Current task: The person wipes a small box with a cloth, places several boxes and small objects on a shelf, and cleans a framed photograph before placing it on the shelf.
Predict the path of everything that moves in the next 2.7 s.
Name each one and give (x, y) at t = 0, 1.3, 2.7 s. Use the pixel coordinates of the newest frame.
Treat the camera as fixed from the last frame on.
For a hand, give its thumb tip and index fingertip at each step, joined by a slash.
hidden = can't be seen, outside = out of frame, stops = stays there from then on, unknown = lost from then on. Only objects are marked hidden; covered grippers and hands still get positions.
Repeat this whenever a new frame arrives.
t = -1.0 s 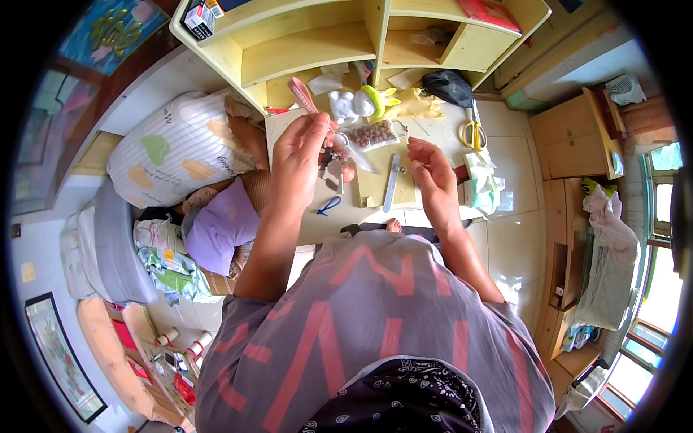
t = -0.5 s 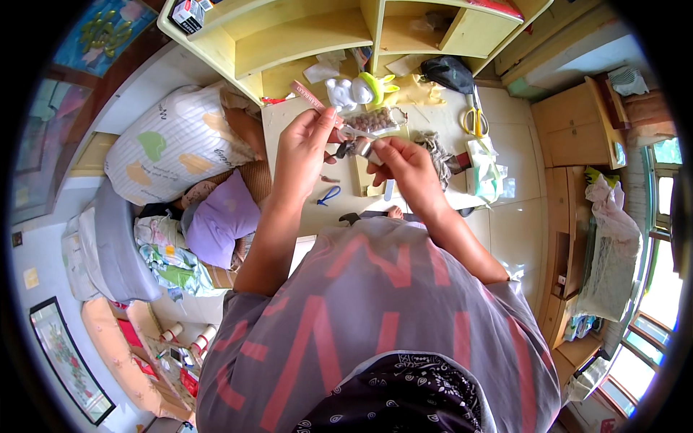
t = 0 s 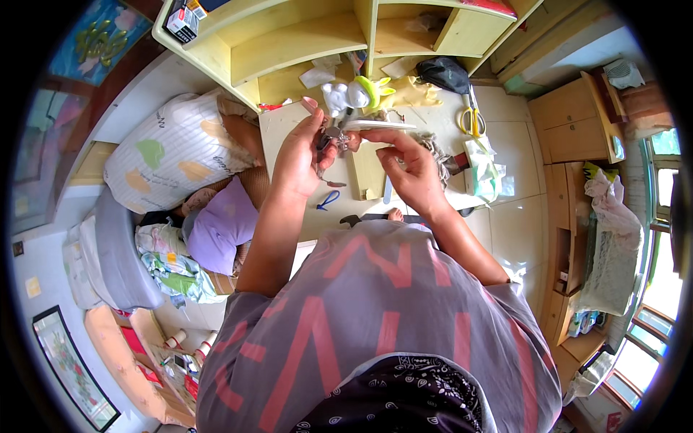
left hand: (314, 111)/(327, 125) (328, 132)/(334, 139) (302, 126)/(318, 131)
right hand: (380, 155)/(370, 137) (360, 155)/(347, 157) (363, 171)/(347, 150)

